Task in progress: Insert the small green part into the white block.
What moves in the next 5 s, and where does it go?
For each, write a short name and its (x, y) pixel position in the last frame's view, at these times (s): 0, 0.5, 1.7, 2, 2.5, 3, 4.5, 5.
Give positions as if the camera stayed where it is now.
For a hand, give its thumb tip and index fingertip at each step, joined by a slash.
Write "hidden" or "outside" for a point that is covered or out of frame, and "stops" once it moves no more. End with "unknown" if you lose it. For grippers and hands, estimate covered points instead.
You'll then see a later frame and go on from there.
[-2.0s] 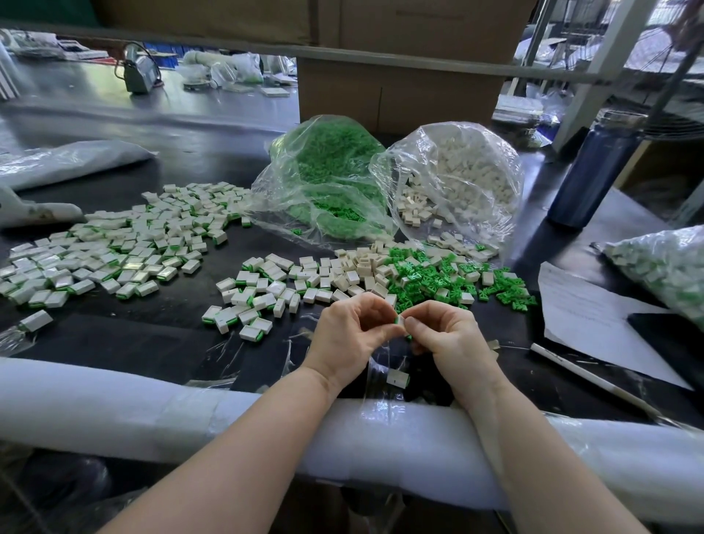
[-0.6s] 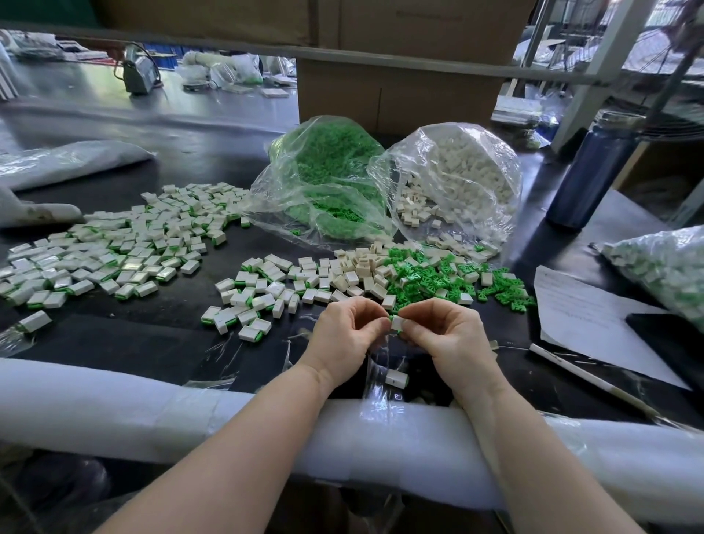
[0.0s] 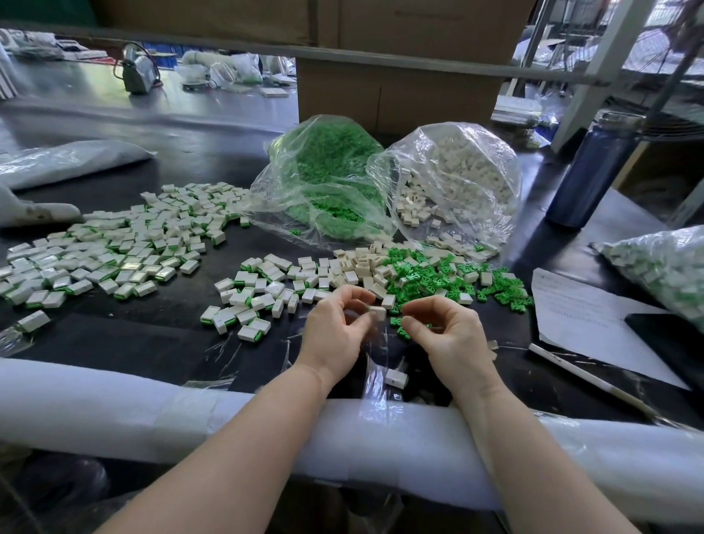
white block with green insert: (377, 313) hidden (336, 301) stops
small white block: hidden hidden (383, 319) (383, 320) (391, 322) (393, 323) (393, 321) (392, 331)
left hand: (374, 313)/(378, 301) (346, 308)/(342, 285) (384, 320)/(383, 315) (386, 321)/(385, 318) (395, 326)/(396, 318) (393, 327)/(396, 319) (396, 322)/(398, 315) (396, 332)/(396, 326)
right hand: (398, 318)/(400, 311) (384, 317)/(383, 280) (399, 316)/(404, 306) (400, 318)/(405, 311) (396, 321)/(398, 316) (397, 325)/(397, 322) (400, 317)/(401, 324) (398, 327)/(402, 338)

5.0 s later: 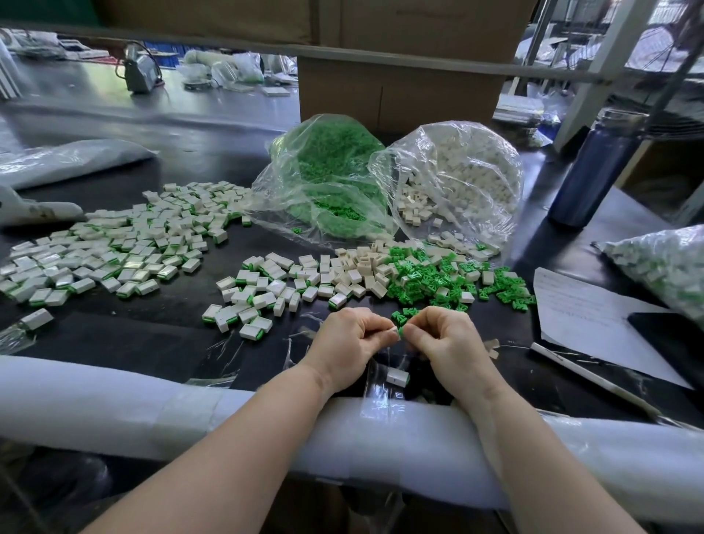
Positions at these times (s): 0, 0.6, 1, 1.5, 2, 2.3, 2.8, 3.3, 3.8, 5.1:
small white block: (394, 329) (396, 321) (392, 322) hidden hidden hidden (397, 319) (377, 311) hidden hidden
small green part: (400, 329) (398, 325) (396, 321) hidden hidden hidden (401, 318) (380, 307) hidden hidden
left hand: (398, 330)/(398, 325) (401, 322)/(401, 319) (392, 324)/(401, 323) (403, 331)/(411, 324) (402, 338)/(413, 334) (405, 339)/(417, 334) (402, 324)/(403, 321) (379, 310)/(384, 297) (347, 302)/(329, 288) (326, 293)/(294, 259)
right hand: (400, 326)/(403, 337) (398, 321)/(399, 327) (398, 320)/(396, 324) (392, 316)/(382, 323) (391, 319)/(386, 329) (391, 319)/(386, 329) (399, 310)/(397, 307) (422, 304)/(423, 309) (440, 306)/(440, 312) (434, 310)/(433, 314)

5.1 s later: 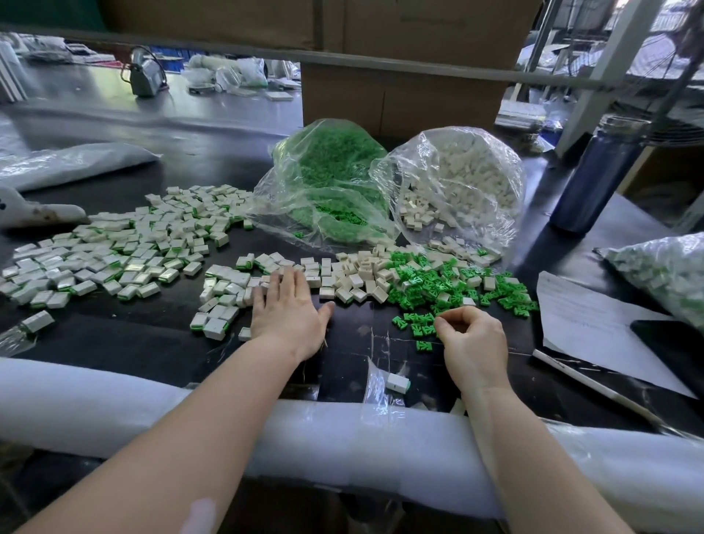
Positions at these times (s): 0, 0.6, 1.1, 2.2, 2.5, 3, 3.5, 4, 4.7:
left hand: (327, 297)/(295, 263) (328, 280)/(305, 252) (365, 275)/(360, 248) (328, 282)/(338, 281) (378, 313)/(365, 312) (348, 290)/(346, 293) (335, 303)/(337, 299) (340, 326)/(335, 322) (345, 304)/(333, 304)
right hand: (435, 316)/(434, 320) (432, 317)/(431, 321) (428, 315)/(429, 321) (430, 318)/(429, 322) (430, 318)/(429, 322) (429, 318)/(428, 323) (427, 319)/(427, 323) (427, 320)/(427, 323) (415, 326)/(425, 329)

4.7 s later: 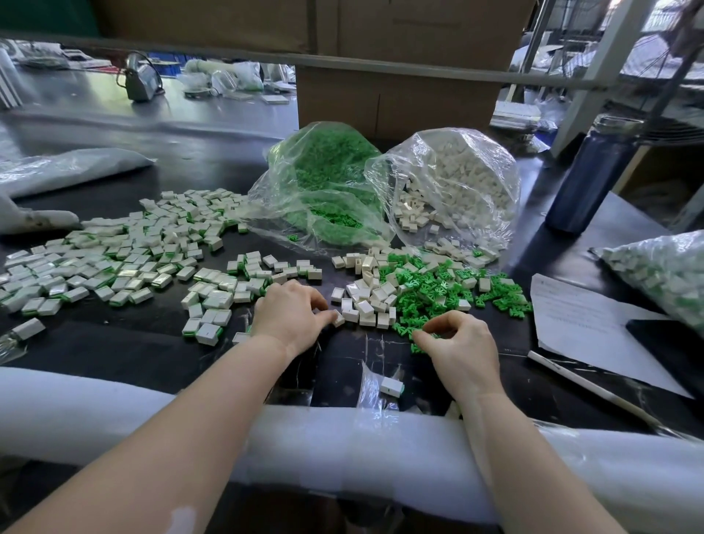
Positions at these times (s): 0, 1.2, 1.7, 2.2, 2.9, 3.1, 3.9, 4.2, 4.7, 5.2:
small white block: (337, 318) (348, 326) (363, 316) (393, 332) (392, 340) (391, 344) (391, 328) (390, 337) (393, 341) (388, 333)
left hand: (339, 308)/(327, 307) (350, 326)/(343, 316) (370, 319)/(376, 307) (397, 331)/(395, 327) (392, 338)/(398, 331) (393, 343)/(397, 337) (394, 327)/(398, 333) (396, 336)/(395, 349) (396, 343)/(395, 350) (394, 335)/(402, 329)
right hand: (410, 329)/(419, 331) (401, 331)/(411, 329) (413, 316)/(403, 313) (403, 323)/(406, 319) (397, 336)/(401, 330) (395, 342)/(401, 332) (400, 325)/(400, 327) (396, 331)/(396, 339) (393, 337)/(394, 344) (387, 333)/(395, 335)

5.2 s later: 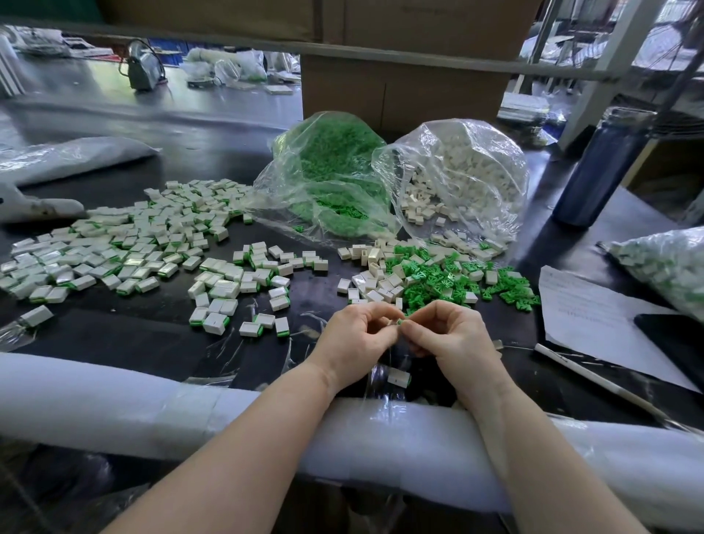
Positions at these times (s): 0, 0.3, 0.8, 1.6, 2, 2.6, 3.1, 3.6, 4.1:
left hand: (401, 326)/(410, 320) (401, 322)/(410, 316) (402, 334)/(419, 329) (402, 335)/(418, 330) (406, 338)/(421, 334) (404, 331)/(415, 327) (406, 324)/(406, 321) (364, 298)/(370, 282) (317, 292)/(301, 271)
right hand: (395, 324)/(402, 326) (404, 306)/(395, 308) (394, 321)/(385, 325) (396, 320)/(387, 328) (395, 321)/(389, 331) (395, 313)/(383, 322) (400, 318)/(402, 322) (428, 298)/(425, 310) (500, 297)/(498, 301)

